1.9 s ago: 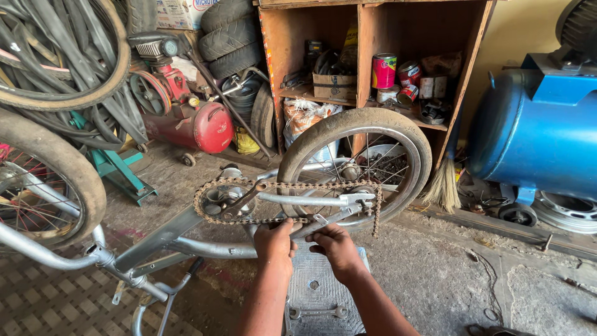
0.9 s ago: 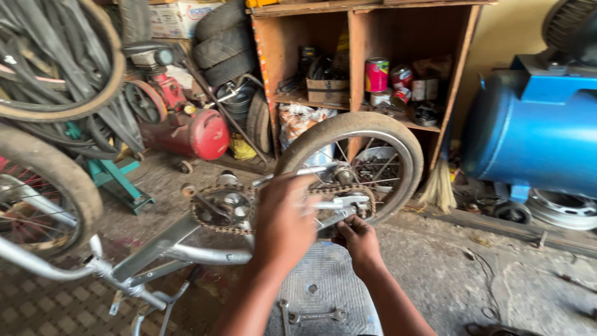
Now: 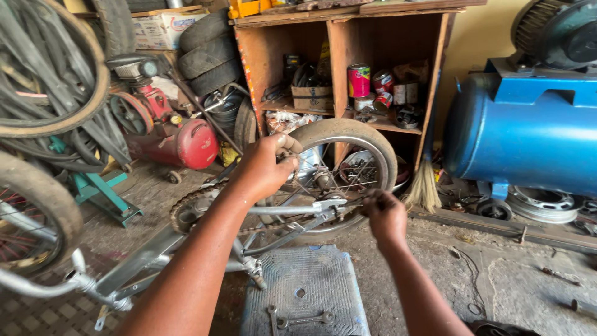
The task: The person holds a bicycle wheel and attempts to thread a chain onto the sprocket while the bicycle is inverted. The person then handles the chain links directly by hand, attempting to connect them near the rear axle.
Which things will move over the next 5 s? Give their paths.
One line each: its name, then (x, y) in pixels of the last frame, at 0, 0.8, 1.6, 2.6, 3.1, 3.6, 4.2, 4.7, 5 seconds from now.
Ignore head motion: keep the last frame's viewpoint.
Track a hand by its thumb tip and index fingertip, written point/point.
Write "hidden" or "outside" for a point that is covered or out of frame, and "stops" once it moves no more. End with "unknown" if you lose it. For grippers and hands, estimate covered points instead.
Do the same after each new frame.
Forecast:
rusty bicycle chain: (271, 224) (313, 174) (289, 167) (296, 164) (191, 208) (270, 243) (302, 266) (275, 285) (266, 279)
left hand: (296, 160)/(298, 151) (294, 183)/(296, 177) (281, 170)/(282, 161) (293, 168)/(290, 162) (210, 133)/(213, 125) (104, 177)/(104, 160) (256, 314)/(264, 299) (266, 300)/(260, 286) (259, 288)/(253, 280)
right hand: (367, 200)/(366, 194) (338, 176)/(338, 167) (306, 174)/(300, 162) (310, 167)/(306, 163) (399, 136)/(388, 133) (463, 162)/(453, 156) (341, 299)/(341, 289) (293, 288)/(282, 276) (279, 284)/(273, 276)

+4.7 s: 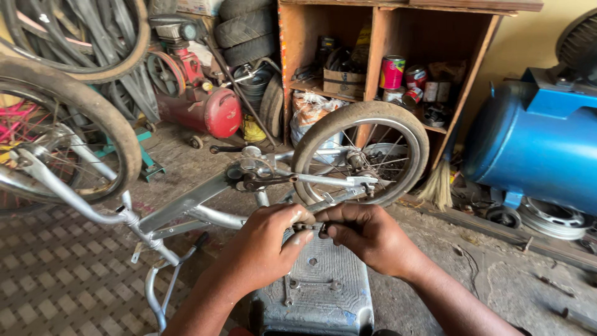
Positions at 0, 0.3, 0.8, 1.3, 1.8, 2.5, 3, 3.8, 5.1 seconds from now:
rusty bicycle chain: (315, 227) (308, 222) (297, 221) (322, 234) (283, 221) (286, 229) (255, 249) (284, 263) (287, 271)
left hand: (311, 234)/(305, 224) (302, 227)/(296, 221) (296, 232)/(294, 235) (283, 227)/(274, 226) (270, 297)/(260, 298) (274, 273)/(274, 275) (270, 278)/(264, 259) (279, 263)/(277, 253) (281, 279)/(277, 272)
right hand: (329, 233)/(319, 223) (318, 227)/(312, 221) (304, 226)/(297, 223) (324, 193)/(319, 202) (289, 277)/(284, 275) (297, 272)/(293, 265) (281, 272)/(277, 263) (288, 258)/(291, 255) (293, 279)/(294, 272)

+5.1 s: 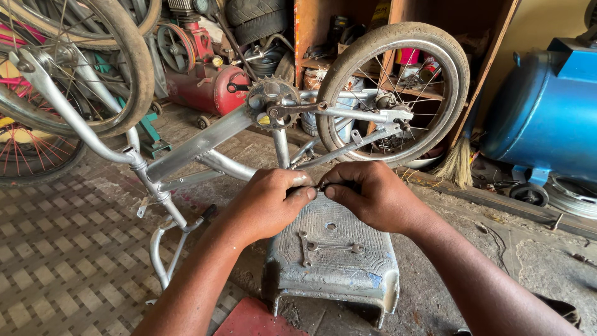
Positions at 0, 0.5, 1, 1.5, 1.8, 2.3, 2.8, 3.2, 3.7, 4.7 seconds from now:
left hand: (313, 193)/(307, 191) (315, 195)/(309, 192) (297, 199)/(306, 203) (313, 197)/(304, 194) (314, 197)/(306, 194) (311, 200)/(305, 191) (314, 205)/(306, 202) (313, 204)/(304, 202) (316, 204)/(307, 203) (319, 197)/(314, 190)

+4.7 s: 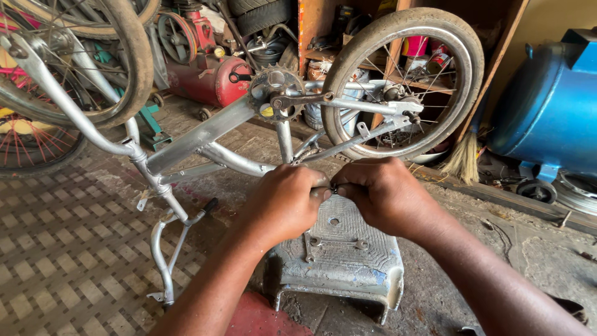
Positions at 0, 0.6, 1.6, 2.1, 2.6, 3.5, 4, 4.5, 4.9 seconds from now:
rusty bicycle chain: (333, 189) (339, 190) (357, 192) (363, 198) (367, 208) (366, 194) (359, 192) (337, 197) (326, 207)
left hand: (324, 195)/(319, 187) (329, 196)/(322, 191) (342, 205)/(345, 206) (358, 203)/(350, 199) (361, 212)/(356, 213) (357, 203)/(350, 193) (352, 201)/(348, 190) (340, 248)/(342, 248) (336, 259)/(333, 264)
right hand: (341, 190)/(340, 188) (345, 200)/(339, 192) (367, 197)/(365, 198) (370, 207)/(370, 207) (372, 215)/(372, 215) (371, 203)/(366, 193) (369, 204)/(366, 192) (367, 262)/(360, 252) (364, 269)/(352, 256)

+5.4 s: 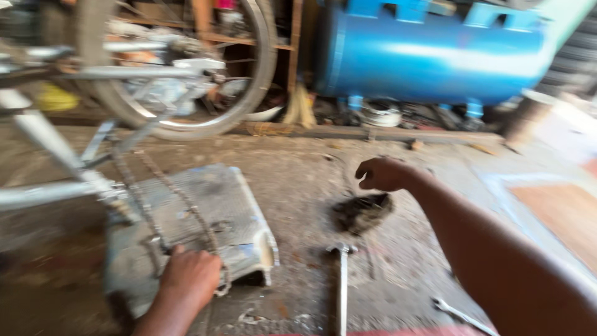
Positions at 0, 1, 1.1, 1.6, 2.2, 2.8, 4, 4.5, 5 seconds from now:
rusty bicycle chain: (173, 205) (170, 212) (167, 220) (174, 221) (174, 208) (182, 198) (184, 186) stops
small silver bicycle: (28, 103) (28, 103) (28, 103) (28, 103) (28, 103) (28, 103) (30, 123) (33, 120) (33, 144)
grey plastic stool: (187, 233) (187, 233) (187, 233) (187, 233) (187, 233) (187, 233) (192, 229) (288, 205) (294, 198)
left hand: (207, 271)/(209, 276) (203, 263)/(203, 269) (200, 262)/(201, 267) (159, 243)/(156, 235) (183, 266)/(169, 268) (187, 275)/(170, 272) (114, 7)/outside outside (150, 20)/outside
right hand: (359, 186)/(356, 176) (249, 246)/(243, 228) (225, 243)/(222, 229) (200, 183)/(189, 178) (230, 227)/(233, 215) (223, 171)/(215, 177) (241, 214)/(256, 217) (326, 193)/(330, 198) (194, 243)/(198, 203)

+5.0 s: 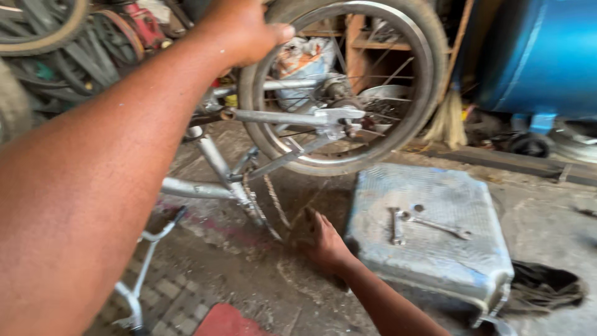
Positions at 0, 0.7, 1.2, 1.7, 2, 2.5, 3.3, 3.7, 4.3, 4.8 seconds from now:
rusty bicycle chain: (272, 210) (302, 274) (311, 295) (310, 285) (307, 267) (308, 262) (314, 254) (311, 256) (331, 253) (314, 261)
small silver bicycle: (196, 145) (194, 162) (208, 173) (206, 166) stops
left hand: (291, 36)/(275, 11) (342, 111)/(330, 81) (356, 139)/(345, 104) (254, 227)/(244, 225) (303, 277)/(290, 260) (291, 278)/(290, 277) (333, 306)/(319, 291) outside/(366, 321) outside/(371, 331) (352, 332)/(347, 320)
right hand: (297, 245)/(309, 208) (317, 294)/(321, 280) (333, 309)/(337, 293) (337, 302)/(339, 286) (351, 315)/(360, 296) (346, 289)/(352, 283) (424, 272)/(432, 270) outside outside outside

